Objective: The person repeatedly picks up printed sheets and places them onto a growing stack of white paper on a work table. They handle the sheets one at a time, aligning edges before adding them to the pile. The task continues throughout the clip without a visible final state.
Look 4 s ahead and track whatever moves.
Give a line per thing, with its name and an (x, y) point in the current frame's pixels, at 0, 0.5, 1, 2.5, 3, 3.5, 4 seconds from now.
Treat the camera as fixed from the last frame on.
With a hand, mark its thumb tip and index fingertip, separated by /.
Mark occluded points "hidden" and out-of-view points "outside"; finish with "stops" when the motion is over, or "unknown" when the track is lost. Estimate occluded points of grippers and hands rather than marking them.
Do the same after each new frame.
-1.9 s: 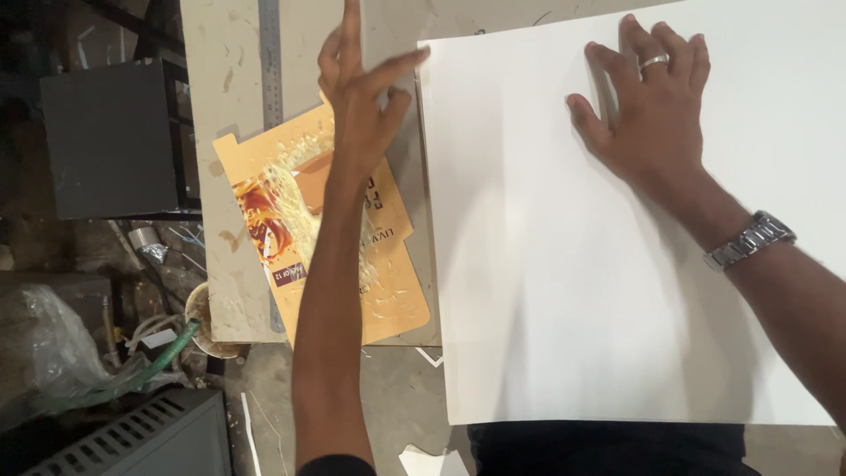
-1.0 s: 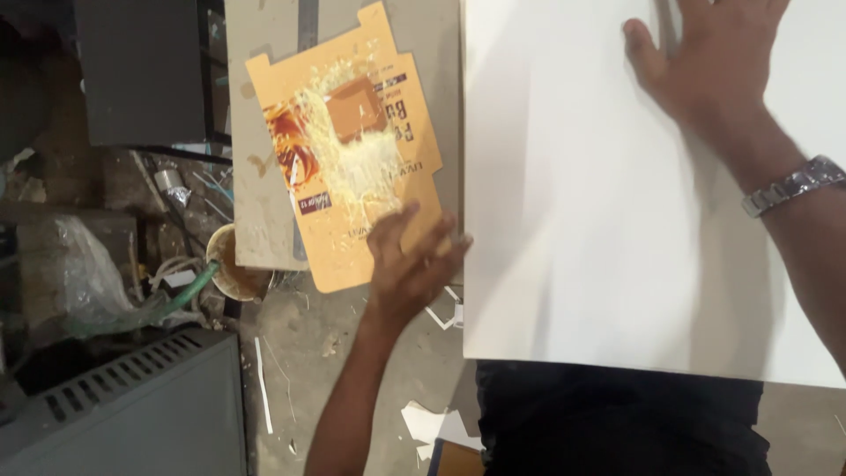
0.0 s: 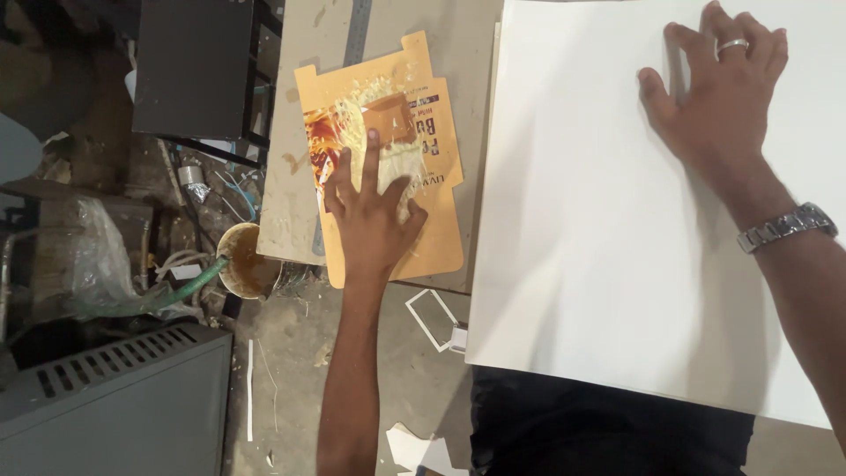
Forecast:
large white paper sheet: (701, 198) (701, 198) (701, 198) (701, 198) (701, 198) (690, 193) (722, 185)
left hand: (412, 208)/(409, 177) (427, 241)/(426, 212) (493, 32)/(502, 13) (458, 344)/(473, 338) (456, 350)/(470, 351) (481, 344)/(468, 302) (496, 348)/(534, 301)
right hand: (655, 87)/(679, 46) (653, 79)/(679, 31) (638, 81)/(668, 39) (669, 82)/(685, 67) (681, 87)/(688, 96) (551, 367)/(547, 276) (550, 365)/(550, 278)

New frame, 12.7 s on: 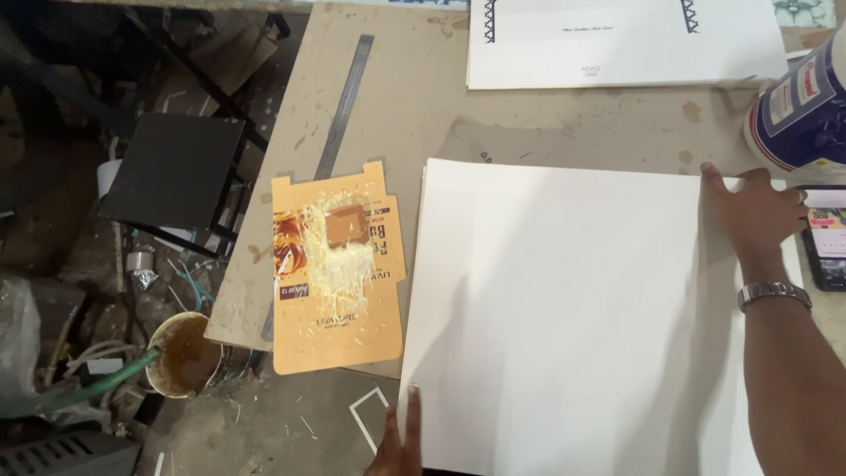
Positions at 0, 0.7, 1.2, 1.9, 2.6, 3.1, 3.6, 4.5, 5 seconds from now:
large white paper sheet: (608, 324) (599, 314) (600, 312) (598, 314) (604, 320) (593, 315) (604, 312) stops
left hand: (409, 468)/(403, 421) (412, 437)/(401, 371) (437, 436)/(386, 385) (432, 466)/(407, 372) (426, 443)/(414, 369) (413, 412)/(420, 379) (437, 475)/(412, 397) (359, 277)/(342, 251) (360, 299)/(347, 288)
right hand: (702, 175)/(746, 180) (708, 173)/(745, 172) (681, 179)/(717, 162) (596, 195)/(619, 169) (596, 195)/(617, 178) (585, 187)/(605, 163) (522, 228)/(531, 215) stops

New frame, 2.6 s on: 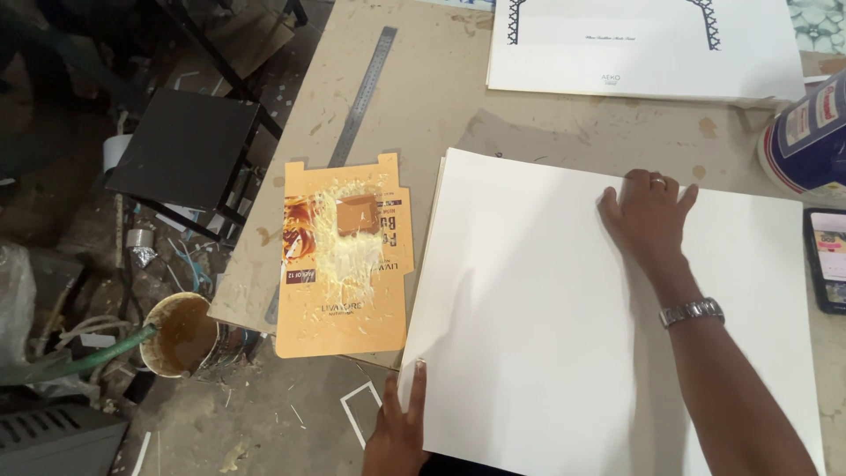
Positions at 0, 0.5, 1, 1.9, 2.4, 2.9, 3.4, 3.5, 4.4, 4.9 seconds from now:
left hand: (428, 435)/(420, 361) (414, 404)/(423, 371) (439, 466)/(416, 388) (369, 266)/(353, 239) (369, 288)/(357, 277) (352, 305)/(363, 283) (403, 247)/(414, 216) (423, 224)/(430, 195) (449, 170)/(453, 162) (445, 166)/(453, 160)
right hand: (609, 195)/(631, 180) (600, 187)/(621, 164) (536, 225)/(544, 213) (529, 228)/(538, 212) stops

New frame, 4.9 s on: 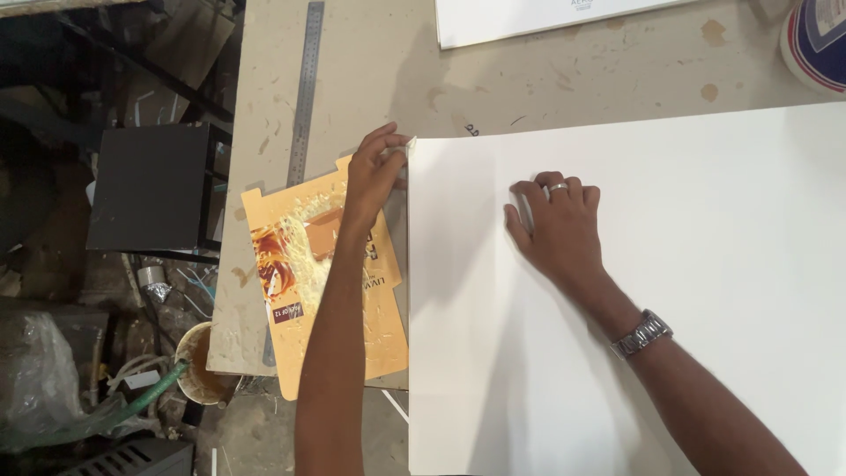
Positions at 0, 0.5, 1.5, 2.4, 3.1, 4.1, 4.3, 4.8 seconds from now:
left hand: (401, 154)/(410, 143) (398, 180)/(407, 177) (406, 223)/(416, 213) (411, 415)/(420, 408) (411, 441)/(412, 433) (383, 367)/(393, 325) (395, 229)/(408, 197) (403, 169)/(416, 153)
right hand: (510, 209)/(518, 188) (510, 208)/(518, 188) (515, 206)/(522, 186) (529, 203)/(536, 190) (532, 215)/(530, 199) (525, 209)/(525, 191) (520, 203)/(523, 188) (513, 202)/(519, 185)

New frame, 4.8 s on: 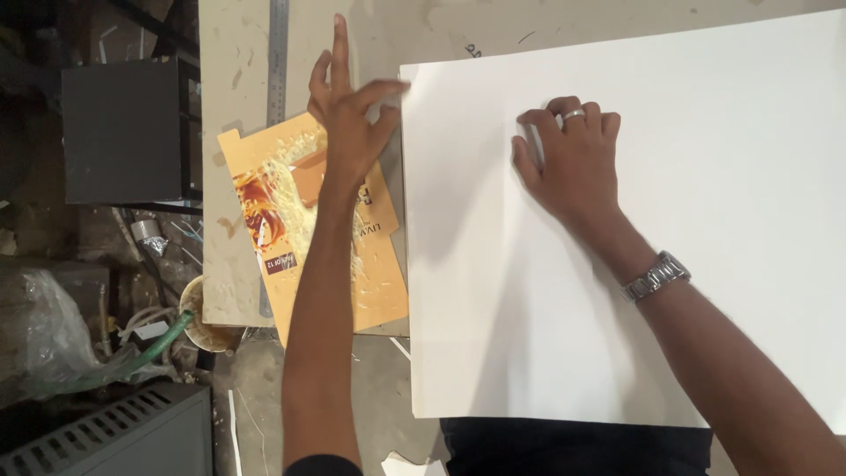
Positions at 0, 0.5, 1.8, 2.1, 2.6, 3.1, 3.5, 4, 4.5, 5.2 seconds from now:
large white paper sheet: (641, 225) (641, 225) (641, 225) (641, 225) (641, 225) (641, 225) (641, 225) (641, 225) (641, 225) (625, 235)
left hand: (388, 110)/(402, 90) (383, 122)/(403, 100) (399, 408)/(421, 398) (407, 416)/(430, 409) (421, 416)/(427, 413) (401, 213)/(401, 171) (399, 110)/(410, 75) (409, 289)/(419, 275) (503, 409)/(527, 358) (518, 438)/(518, 367)
right hand: (519, 142)/(524, 121) (517, 141)/(523, 120) (537, 152)/(535, 132) (537, 155)/(533, 138) (537, 150)/(532, 133) (529, 142)/(534, 123) (525, 141)/(533, 125) (526, 141)/(531, 123) (534, 161)/(536, 151) (599, 413)/(562, 344)

